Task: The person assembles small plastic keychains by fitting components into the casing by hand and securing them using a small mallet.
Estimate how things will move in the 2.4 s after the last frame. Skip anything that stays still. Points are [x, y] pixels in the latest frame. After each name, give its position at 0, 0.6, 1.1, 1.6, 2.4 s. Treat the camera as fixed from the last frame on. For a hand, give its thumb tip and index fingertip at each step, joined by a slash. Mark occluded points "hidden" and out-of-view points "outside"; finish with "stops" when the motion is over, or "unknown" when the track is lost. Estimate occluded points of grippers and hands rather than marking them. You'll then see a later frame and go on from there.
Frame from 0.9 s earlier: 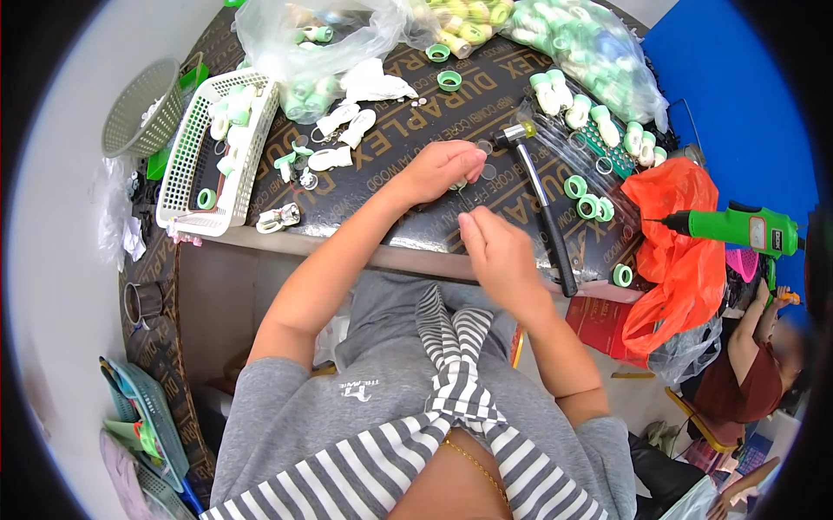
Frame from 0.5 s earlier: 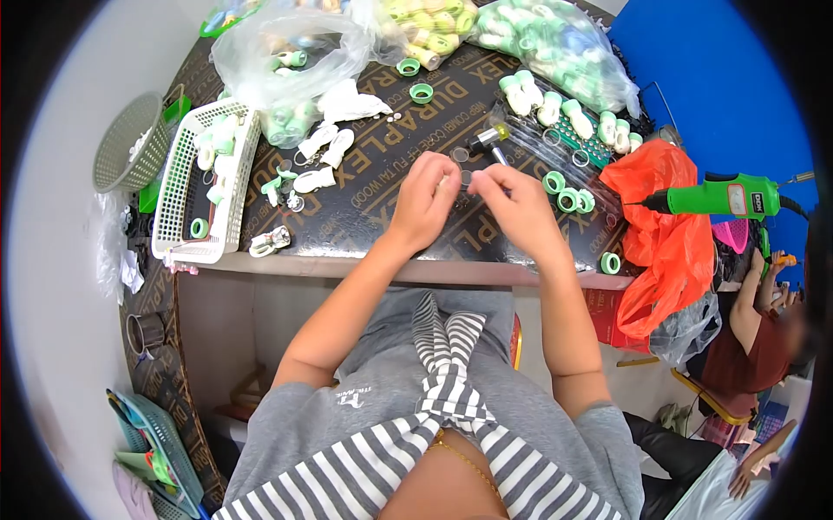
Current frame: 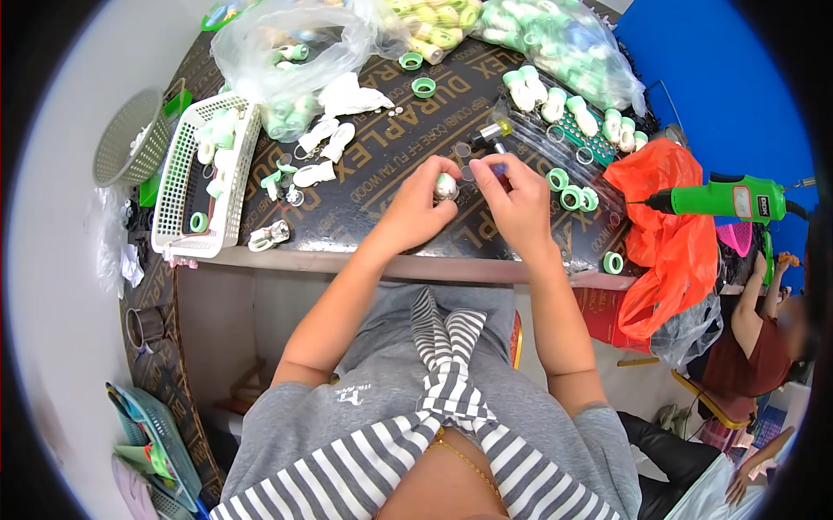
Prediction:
white and green keychain casing: [446, 186] [437, 180] [428, 175] [437, 167] [442, 169]
small translucent purple tool: [498, 169] [476, 169] [456, 187] [459, 193] [534, 190]
left hand: [449, 203]/[453, 176] [455, 180]/[460, 171] [437, 184]/[445, 168] [446, 174]/[436, 149] [449, 177]/[447, 152]
right hand: [475, 167]/[483, 165] [469, 170]/[473, 160] [490, 194]/[497, 160] [443, 199]/[448, 188] [513, 183]/[516, 178]

